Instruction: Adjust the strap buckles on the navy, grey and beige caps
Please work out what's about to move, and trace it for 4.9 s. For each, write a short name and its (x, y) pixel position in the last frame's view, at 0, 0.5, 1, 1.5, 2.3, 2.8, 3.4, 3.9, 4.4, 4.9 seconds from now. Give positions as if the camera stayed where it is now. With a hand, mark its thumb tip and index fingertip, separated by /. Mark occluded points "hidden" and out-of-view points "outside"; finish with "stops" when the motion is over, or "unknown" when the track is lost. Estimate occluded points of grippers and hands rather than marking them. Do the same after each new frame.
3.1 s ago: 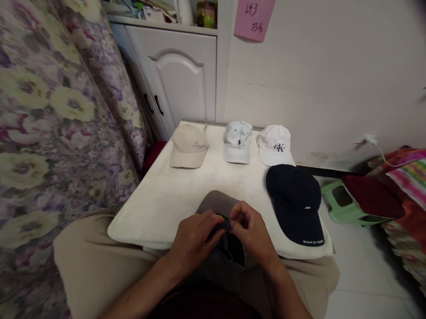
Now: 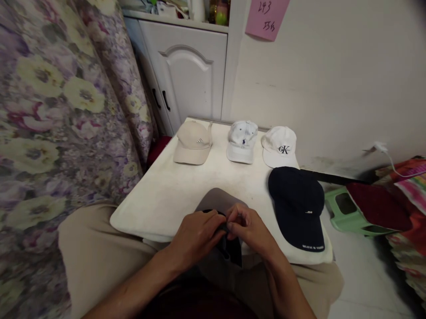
grey 'Always' baseball cap: (223, 237) (224, 239) (224, 239) (222, 239) (220, 240) (219, 240) (219, 241) (214, 245) (204, 246) (202, 248)
left hand: (221, 229)/(223, 226) (225, 230)/(225, 227) (222, 231)/(224, 228) (217, 224)/(220, 221) (217, 222)/(215, 230) (218, 225)/(211, 229) (215, 222)/(210, 227) (208, 235)/(203, 247) (195, 239)/(192, 249) (191, 236)/(193, 244)
right hand: (228, 227)/(232, 226) (229, 224)/(227, 220) (227, 232)/(226, 220) (219, 230)/(222, 216) (216, 235)/(221, 223) (215, 234)/(221, 225) (217, 234)/(221, 225) (211, 247)/(210, 234) (204, 232)/(207, 238) (197, 235)/(203, 247)

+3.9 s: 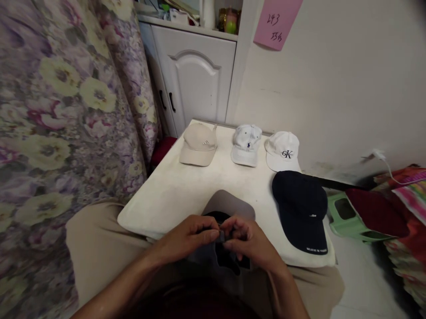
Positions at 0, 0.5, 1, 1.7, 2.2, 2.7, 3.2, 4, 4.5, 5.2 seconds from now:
grey 'Always' baseball cap: (226, 243) (216, 244) (215, 246) (215, 248) (216, 247) (219, 245) (222, 244) (227, 233) (227, 221) (226, 213)
left hand: (221, 233)/(216, 245) (208, 237)/(204, 247) (204, 234)/(205, 242) (206, 238)/(206, 231) (206, 229)/(211, 230) (212, 234)/(208, 246) (206, 234)/(202, 247) (203, 184)/(209, 179) (208, 179)/(217, 182) (210, 180)/(213, 178)
right hand: (223, 245)/(221, 233) (216, 230)/(219, 236) (211, 233)/(215, 245) (213, 229)/(214, 240) (215, 230)/(218, 241) (218, 229)/(225, 241) (243, 248)/(246, 252) (261, 205)/(257, 199) (262, 191)/(242, 191) (252, 184)/(244, 183)

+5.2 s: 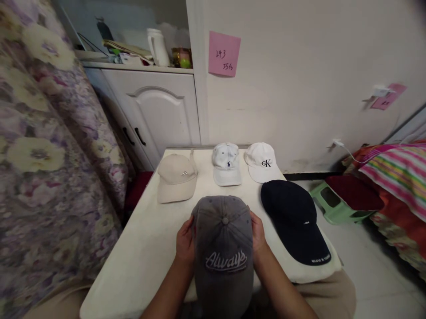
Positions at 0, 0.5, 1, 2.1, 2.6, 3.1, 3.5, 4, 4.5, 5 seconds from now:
grey 'Always' baseball cap: (224, 253) (224, 258) (228, 260) (227, 260) (222, 260) (225, 263) (239, 251) (239, 217) (242, 222) (243, 223)
left hand: (198, 217)/(200, 214) (202, 214)/(204, 212) (204, 223)/(209, 220) (198, 219)/(208, 211) (196, 219)/(202, 208) (200, 223)/(211, 214) (210, 204)/(219, 199) (215, 186)/(222, 185) unknown

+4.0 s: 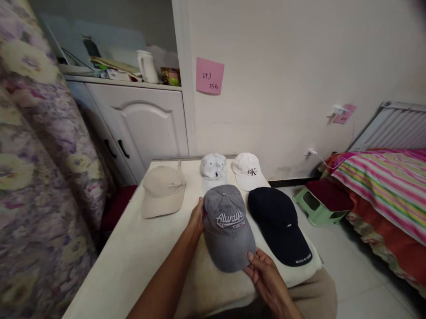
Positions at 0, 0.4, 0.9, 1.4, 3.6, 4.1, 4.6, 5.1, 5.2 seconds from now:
grey 'Always' baseball cap: (228, 227) (232, 232) (232, 233) (231, 238) stops
beige baseball cap: (164, 191) (164, 191) (164, 191) (164, 191) (161, 300) outside outside outside outside
right hand: (250, 254)/(246, 246) (253, 261)/(255, 247) (255, 259)/(261, 248) (263, 273)/(262, 275) (198, 265)/(191, 260) (195, 287)/(181, 289) outside/(199, 299) (211, 302)/(205, 292) (211, 318)/(206, 301)

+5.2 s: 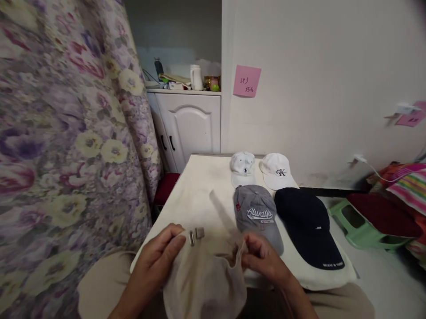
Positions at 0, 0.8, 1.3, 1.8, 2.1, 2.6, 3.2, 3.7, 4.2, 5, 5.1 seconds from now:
beige baseball cap: (203, 279) (216, 296) (214, 309) (216, 300) (220, 301) (217, 298) (210, 304) stops
left hand: (184, 236)/(183, 248) (200, 261)/(199, 270) (208, 262)/(200, 274) (216, 255)/(216, 267) (217, 258)/(220, 269) (198, 259)/(205, 269) (195, 260)/(200, 257) (199, 258)/(203, 257) (199, 260)/(203, 259) (203, 261)/(206, 260) (204, 261)/(207, 260)
right hand: (242, 262)/(237, 253) (251, 252)/(250, 255) (229, 253)/(232, 254) (212, 268)/(218, 256) (214, 266)/(221, 257) (253, 224)/(245, 224) (223, 253)/(226, 261) (221, 254)/(227, 265) (221, 257)/(226, 267) (223, 255)/(222, 264) (225, 253)/(226, 262)

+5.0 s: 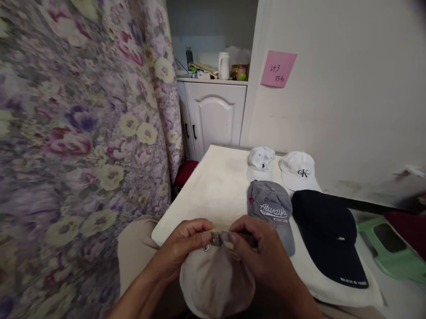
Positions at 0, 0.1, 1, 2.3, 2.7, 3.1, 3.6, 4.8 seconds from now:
left hand: (213, 237)/(216, 238) (214, 237)/(217, 239) (215, 236)/(217, 238) (217, 247)/(215, 246) (212, 242)/(210, 244) (214, 243)/(210, 243) (217, 243)/(211, 244) (220, 244)/(214, 244)
right hand: (232, 237)/(231, 245) (234, 235)/(234, 243) (228, 242)/(233, 250) (225, 242)/(228, 249) (224, 240)/(228, 249) (222, 242)/(225, 251) (223, 246)/(224, 253) (221, 246)/(221, 251)

